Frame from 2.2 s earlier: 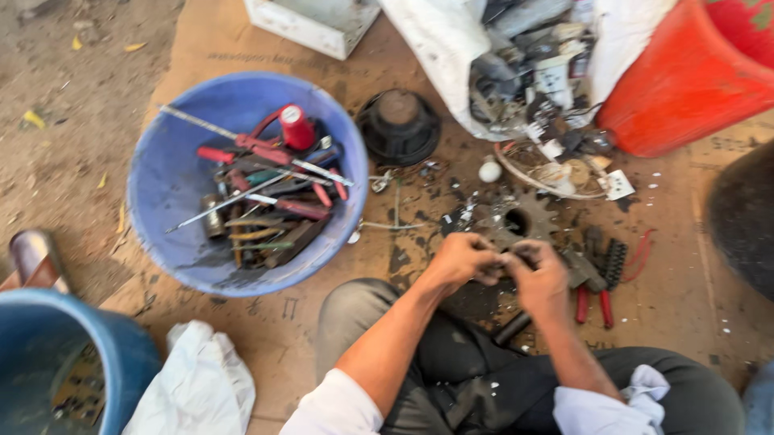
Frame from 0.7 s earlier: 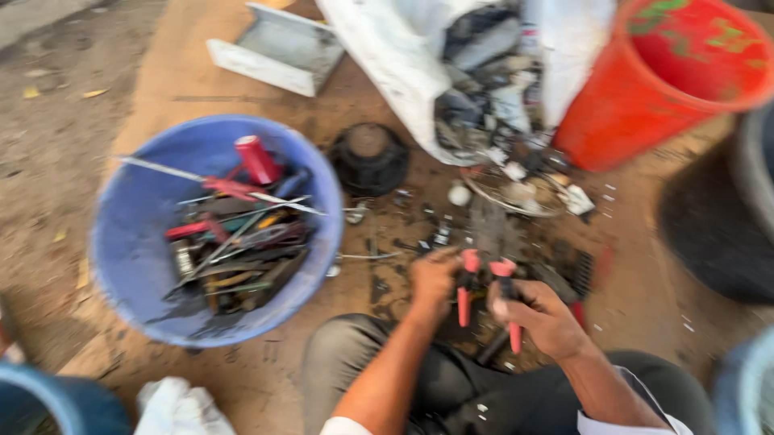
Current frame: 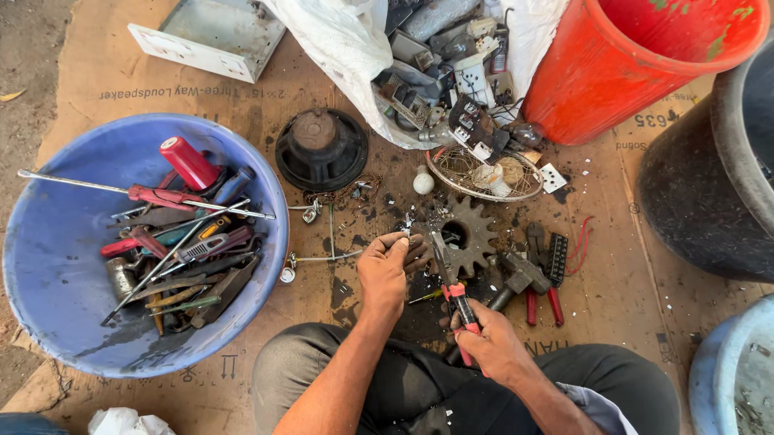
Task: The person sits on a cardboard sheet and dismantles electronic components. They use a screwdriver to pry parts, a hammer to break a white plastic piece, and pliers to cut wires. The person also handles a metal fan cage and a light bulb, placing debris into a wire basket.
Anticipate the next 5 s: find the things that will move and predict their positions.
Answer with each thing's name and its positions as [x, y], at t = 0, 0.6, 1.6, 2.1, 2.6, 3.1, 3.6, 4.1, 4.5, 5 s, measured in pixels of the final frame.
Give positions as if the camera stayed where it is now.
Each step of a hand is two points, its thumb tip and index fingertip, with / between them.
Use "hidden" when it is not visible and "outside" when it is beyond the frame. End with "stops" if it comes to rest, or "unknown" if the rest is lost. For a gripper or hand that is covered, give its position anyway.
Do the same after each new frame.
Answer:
right hand: [457, 334]/[451, 325] [455, 336]/[458, 331] [457, 344]/[443, 329] [454, 342]/[436, 308] [452, 332]/[451, 299] [449, 331]/[455, 294] [452, 330]/[456, 295] [452, 336]/[441, 316] [452, 338]/[440, 318] [453, 339]/[445, 327]

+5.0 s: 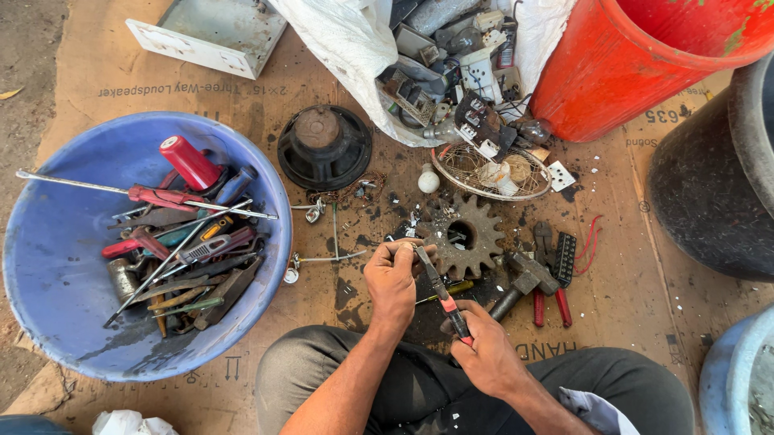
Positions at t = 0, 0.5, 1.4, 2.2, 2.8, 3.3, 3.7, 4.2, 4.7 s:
right hand: [459, 343]/[451, 330] [458, 342]/[448, 330] [461, 344]/[452, 330] [456, 336]/[444, 309] [459, 329]/[457, 292] [459, 332]/[454, 300] [457, 329]/[459, 299] [462, 338]/[448, 322] [460, 339]/[447, 316]

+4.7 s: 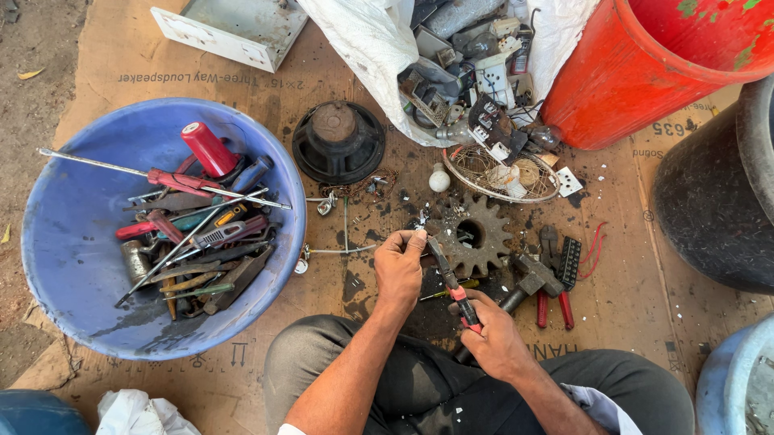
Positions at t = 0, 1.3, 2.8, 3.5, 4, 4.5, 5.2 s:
red and black combination pliers: [458, 294] [468, 303] [476, 322] [475, 306] [474, 308] [472, 304] [478, 321]
small metal electrical part: [422, 232] [439, 245] [442, 262] [443, 249] [436, 251] [439, 251] [440, 258]
left hand: [422, 233]/[426, 238] [433, 244]/[442, 236] [424, 266]/[441, 250] [435, 248]/[442, 246] [432, 249]/[432, 244] [436, 254]/[433, 249] [434, 261]/[438, 253]
right hand: [468, 332]/[456, 310] [479, 344]/[466, 337] [505, 374]/[494, 365] [492, 351]/[479, 340] [490, 352]/[475, 342] [489, 347]/[472, 329] [508, 368]/[502, 363]

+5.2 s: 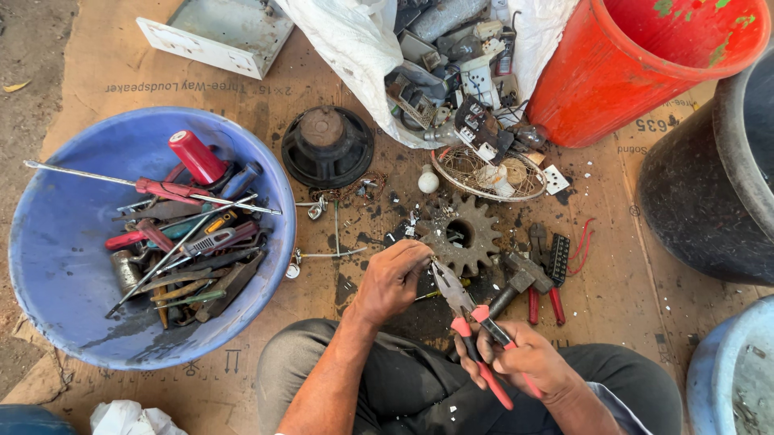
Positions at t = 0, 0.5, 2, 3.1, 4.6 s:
red and black combination pliers: [470, 320] [474, 312] [447, 309] [460, 331] [450, 355]
small metal electrical part: [432, 259] [408, 232] [762, 364] hidden hidden
round white wire mesh cage: [489, 172] [489, 172] [489, 172] [489, 172] [414, 258]
left hand: [426, 262]/[429, 253] [402, 237]/[410, 233] [768, 372]/[760, 362] [417, 246]/[413, 248] [388, 248]/[385, 244]
right hand: [500, 366]/[494, 361] [493, 360]/[477, 348] [444, 363]/[446, 357] [454, 360]/[445, 342] [447, 316]/[452, 314]

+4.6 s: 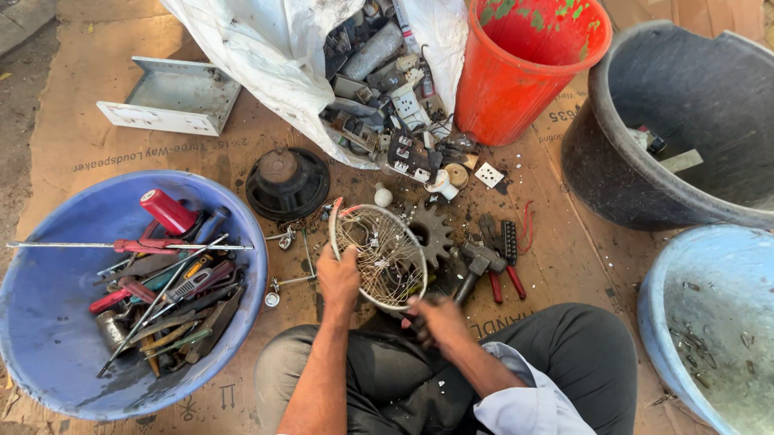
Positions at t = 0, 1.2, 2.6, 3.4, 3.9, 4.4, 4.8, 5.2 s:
red and black combination pliers: [412, 317] [413, 300] stops
round white wire mesh cage: [379, 255] [392, 242] [350, 245] [370, 238] stops
white beaded wire: hidden hidden [624, 161] [489, 235] [428, 251] [420, 252] [419, 249] [419, 256]
left hand: [352, 248]/[351, 247] [353, 230]/[359, 229] [308, 231]/[306, 234] [426, 269]/[429, 267] [425, 283]/[426, 276] [398, 244]/[410, 242] [396, 244]/[397, 237] [379, 235]/[388, 225]
right hand: [416, 299]/[422, 298] [427, 282]/[429, 264] [616, 222]/[611, 217] [560, 220]/[554, 220] [447, 242]/[421, 246] [479, 231]/[418, 232] [480, 231]/[423, 233] [470, 233]/[417, 238]

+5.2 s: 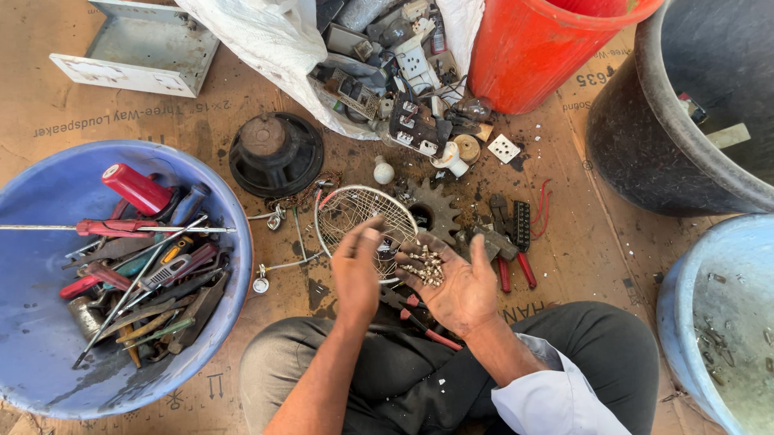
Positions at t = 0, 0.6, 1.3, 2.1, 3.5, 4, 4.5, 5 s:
round white wire mesh cage: [366, 231] [366, 231] [366, 231] [366, 231] [367, 238] [378, 221] [383, 233] [398, 228]
white beaded wire: [423, 266] [410, 263] [420, 267] [431, 272] outside hidden hidden hidden
dark steel hammer: [493, 245] [493, 245] [493, 245] [493, 245] [493, 245] [493, 245] [478, 260] [487, 245]
left hand: [376, 234]/[386, 222] [361, 236]/[421, 235] [362, 238]/[435, 247] [305, 222]/[356, 214] [336, 234]/[305, 229] [326, 217]/[323, 220] [330, 216]/[323, 222] [354, 208]/[349, 210]
right hand: [482, 235]/[421, 240] [478, 243]/[468, 234] [453, 249]/[424, 254] [469, 239]/[422, 246] [643, 160]/[615, 156] [432, 277]/[447, 255] [443, 296]/[461, 268] [475, 264]/[472, 272]

